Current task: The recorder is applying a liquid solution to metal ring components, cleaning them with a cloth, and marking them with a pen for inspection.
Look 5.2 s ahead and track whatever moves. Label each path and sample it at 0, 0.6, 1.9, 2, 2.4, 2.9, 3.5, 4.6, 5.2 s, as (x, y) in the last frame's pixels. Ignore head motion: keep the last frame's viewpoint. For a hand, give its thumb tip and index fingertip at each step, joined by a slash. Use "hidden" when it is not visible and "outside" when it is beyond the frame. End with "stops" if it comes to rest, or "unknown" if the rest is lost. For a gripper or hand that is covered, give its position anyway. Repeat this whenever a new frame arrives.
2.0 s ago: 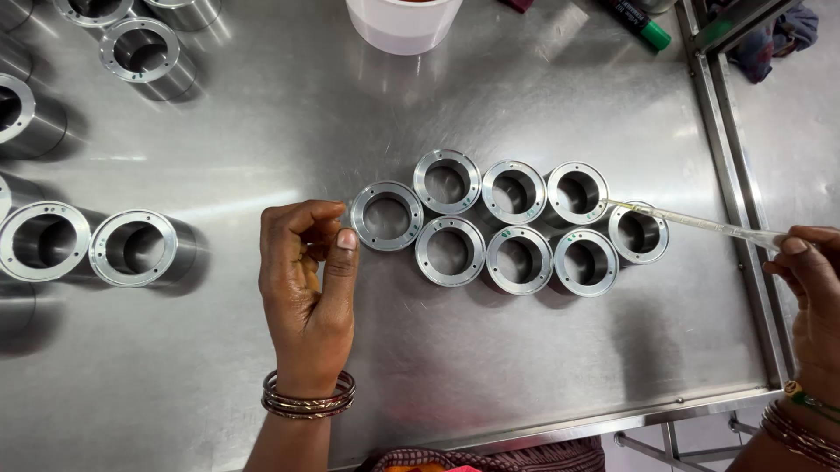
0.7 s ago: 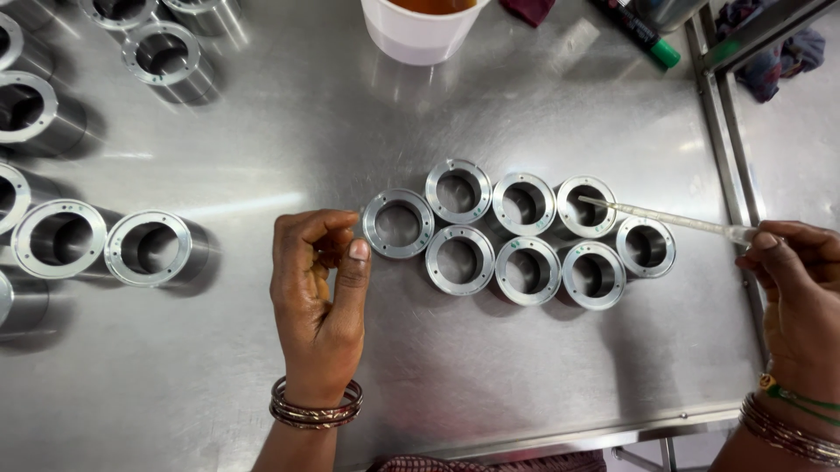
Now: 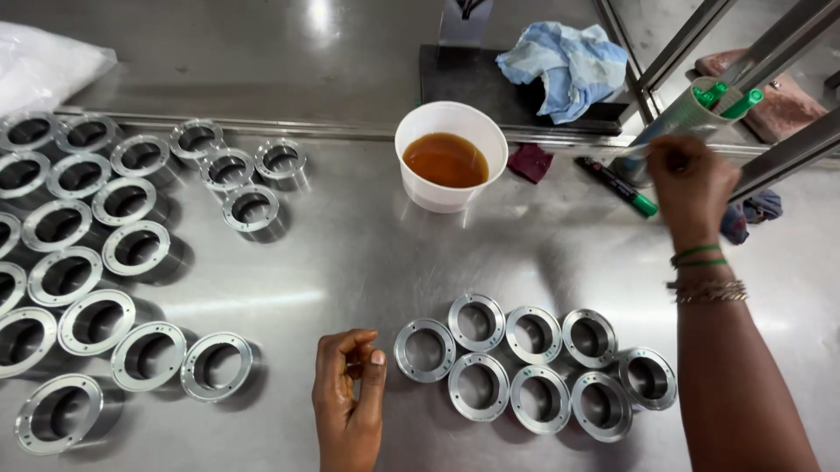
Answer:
clear plastic pipette: (630, 155) hidden (699, 416) stops
small maroon cloth: (530, 163) (529, 171) (464, 400) (513, 381) (563, 400) outside (578, 378) (592, 393) (461, 151)
steel ring: (424, 350) (424, 350) (398, 406) (355, 356) (284, 329) stops
steel ring: (478, 387) (478, 387) (478, 387) (478, 387) (472, 410) (470, 441) (278, 440) stops
steel ring: (476, 321) (476, 321) (476, 321) (476, 321) (476, 321) (476, 321) (476, 321) (383, 395) (332, 383)
steel ring: (539, 399) (539, 399) (539, 399) (539, 399) (539, 399) (539, 399) (539, 399) (539, 399) (511, 415)
left hand: (378, 351)/(375, 337) (377, 357)/(373, 346) (433, 424)/(389, 368) (382, 379)/(345, 321) (477, 464)/(460, 412) outside/(454, 395) (434, 373)/(433, 342) (406, 423)/(385, 350) (512, 462)/(500, 418)
right hand: (649, 151)/(657, 146) (531, 172)/(541, 160) (492, 380)/(477, 343) (542, 355)/(517, 316) (576, 369)/(571, 360) (490, 435)/(465, 392) (590, 369)/(570, 328) (603, 370)/(584, 330) (461, 147)/(452, 119)

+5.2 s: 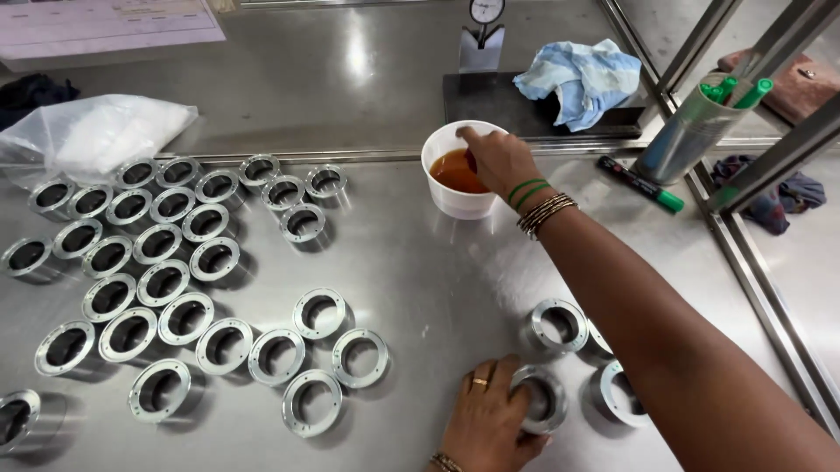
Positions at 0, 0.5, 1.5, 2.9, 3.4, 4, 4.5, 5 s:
small maroon cloth: (472, 157) (503, 167) (548, 377) (590, 358) (678, 362) (551, 410) (676, 325) (647, 355)
steel ring: (538, 400) (517, 402) (520, 380) (383, 320) stops
steel ring: (558, 326) (558, 326) (558, 326) (497, 385) (416, 384) stops
steel ring: (622, 392) (622, 392) (622, 392) (622, 392) (592, 407) (569, 395) (449, 337) (449, 337)
steel ring: (598, 337) (598, 337) (598, 337) (598, 337) (598, 337) (598, 337) (598, 337) (602, 363)
left hand: (539, 441)/(524, 399) (533, 439)/(506, 398) (561, 410)/(509, 352) (516, 419)/(488, 347) (590, 443)/(578, 396) (591, 437)/(565, 361) (571, 366)/(588, 324) (593, 398)/(611, 367)
right hand: (474, 155)/(463, 131) (506, 169)/(505, 156) (541, 370)/(515, 343) (606, 354)/(586, 327) (702, 356)/(678, 323) (584, 368)/(551, 342) (703, 321)/(683, 293) (653, 358)/(614, 328)

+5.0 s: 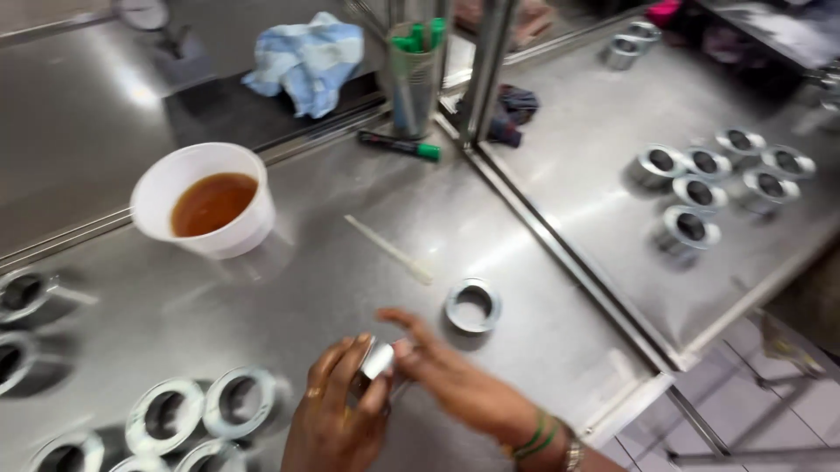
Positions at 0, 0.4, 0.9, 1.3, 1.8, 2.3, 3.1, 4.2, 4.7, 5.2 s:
small maroon cloth: (418, 330) (400, 368) (523, 284) (442, 361) (358, 298) (205, 387) (6, 446) (94, 413) (324, 250) (324, 250)
steel ring: (63, 455) (63, 455) (63, 455) (63, 455) (63, 455) (63, 455) outside hidden hidden hidden
steel ring: (165, 417) (165, 417) (165, 417) (165, 417) (165, 417) (165, 417) outside hidden hidden hidden
steel ring: (210, 460) (210, 460) (210, 460) (210, 460) (210, 460) outside outside hidden hidden hidden
steel ring: (240, 403) (240, 403) (240, 403) (240, 403) (240, 403) (170, 441) (13, 459) hidden hidden hidden
steel ring: (374, 363) (349, 405) (303, 383) (303, 383) (303, 383) (239, 433) outside hidden hidden hidden
steel ring: (472, 307) (472, 307) (484, 318) (412, 372) outside outside outside hidden hidden hidden
left hand: (392, 391)/(379, 366) (374, 418)/(334, 371) (482, 361)/(473, 318) (424, 396)/(422, 366) outside/(338, 438) outside outside outside (38, 435)/outside (171, 461)/(144, 438)
right hand: (404, 342)/(383, 318) (412, 354)/(389, 344) (536, 272)/(522, 245) (438, 340)/(409, 320) (354, 353)/(355, 287) outside/(164, 399) outside (62, 451)/(37, 410) (332, 200)/(337, 170) (296, 67)/(311, 77)

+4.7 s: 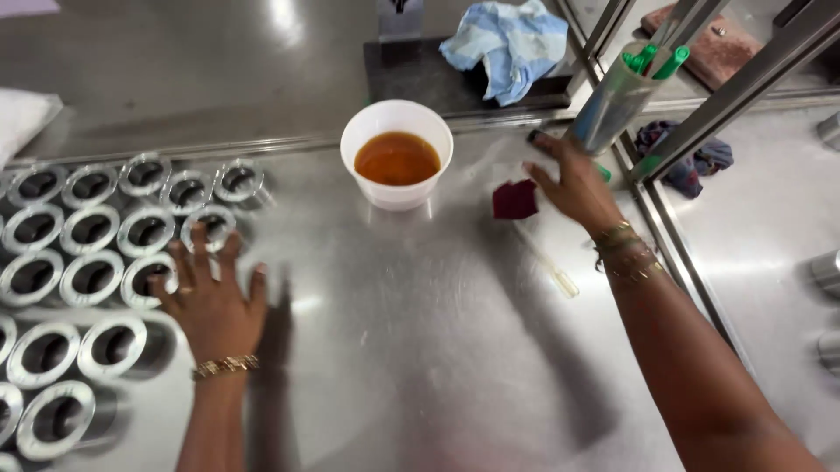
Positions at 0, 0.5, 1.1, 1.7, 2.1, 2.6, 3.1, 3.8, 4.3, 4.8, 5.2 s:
clear plastic pipette: (547, 260) (547, 260) (547, 260) (547, 260) (547, 260) (529, 245) (515, 202) (438, 161) (434, 156) (463, 154) (463, 154)
light blue checked rag: (507, 46) (510, 45) (418, 343) (439, 389) (228, 451) (482, 439) (248, 413) (316, 384) (314, 386) (313, 378) (455, 345)
left hand: (259, 268)/(231, 232) (323, 332)/(309, 305) (385, 334)/(391, 299) (500, 449)/(496, 375) (304, 449)/(273, 390) outside/(528, 457) (323, 381)/(279, 352) (397, 379)/(363, 337) (396, 378)/(362, 338) (387, 375)/(364, 339) (374, 363)/(420, 308)
right hand: (528, 162)/(536, 137) (510, 36)/(515, 49) (473, 423)/(440, 405) (520, 300)/(520, 272) (524, 302)/(524, 273) (543, 277)/(541, 264) (548, 233)/(547, 223) (453, 154)/(463, 145) (469, 167)/(479, 154) (491, 162)/(505, 146) (425, 374)/(419, 334)

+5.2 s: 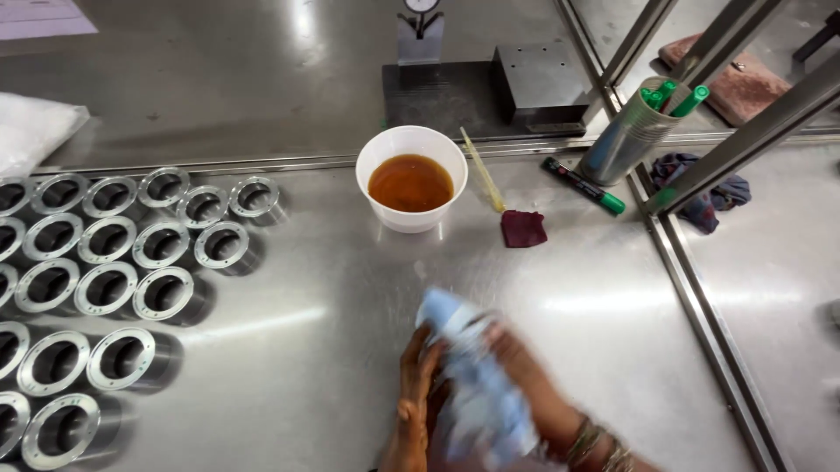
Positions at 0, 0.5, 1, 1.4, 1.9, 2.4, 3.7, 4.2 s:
light blue checked rag: (475, 380) (547, 70) (572, 112) stops
steel ring: hidden hidden hidden outside outside outside (441, 363) (477, 352)
steel ring: hidden hidden hidden outside outside outside hidden (495, 407)
left hand: (394, 399)/(437, 338) (398, 412)/(420, 381) (400, 403)/(408, 386) (658, 431)/(656, 424) (624, 428)/(617, 426) (571, 404)/(570, 397) (471, 391)/(472, 348) (467, 402)/(466, 359)
right hand: (448, 415)/(441, 371) (536, 62)/(540, 56) outside outside outside outside outside outside

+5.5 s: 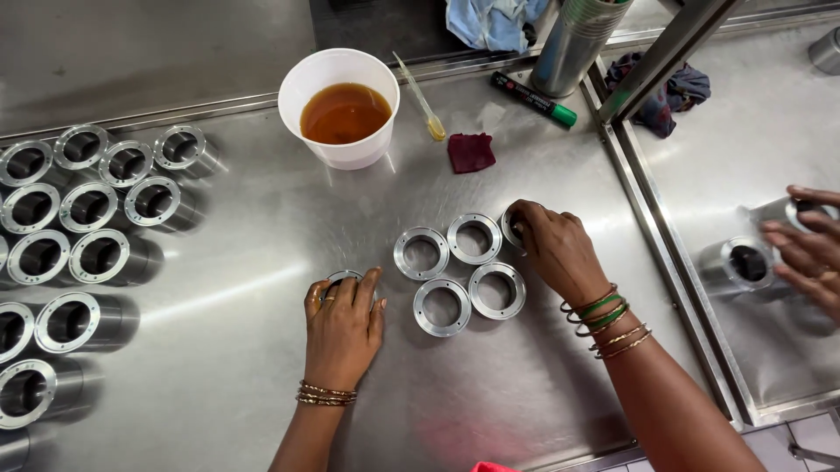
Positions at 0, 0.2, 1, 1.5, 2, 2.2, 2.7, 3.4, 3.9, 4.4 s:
steel ring: (344, 288) (353, 284) (362, 260) stops
steel ring: (738, 266) (738, 266) (721, 257) (730, 254) (545, 265) stops
steel ring: hidden (790, 264) (778, 251) (783, 240) (595, 239) (592, 238) (566, 195) stops
steel ring: (791, 216) (791, 216) (791, 216) (791, 216) (791, 216) (791, 216) (791, 216) (780, 245) (756, 252) (587, 240)
steel ring: hidden (832, 290) (832, 290) (832, 290) (832, 290) (832, 290) (832, 290) outside (810, 235) (626, 201)
left hand: (382, 299)/(374, 265) (387, 305)/(389, 271) (484, 301)/(483, 258) (480, 294)/(480, 254) (478, 296)/(478, 257) (478, 296)/(478, 257) (477, 295)/(477, 256) (473, 291)/(471, 254) stops
right hand: (524, 226)/(516, 207) (515, 229)/(515, 209) (721, 265)/(767, 250) (746, 248)/(771, 229) (560, 257)/(562, 242) (570, 249)/(571, 234) (685, 203)/(682, 170) (780, 256)/(827, 258) (770, 252)/(780, 230) (592, 230)/(595, 217)

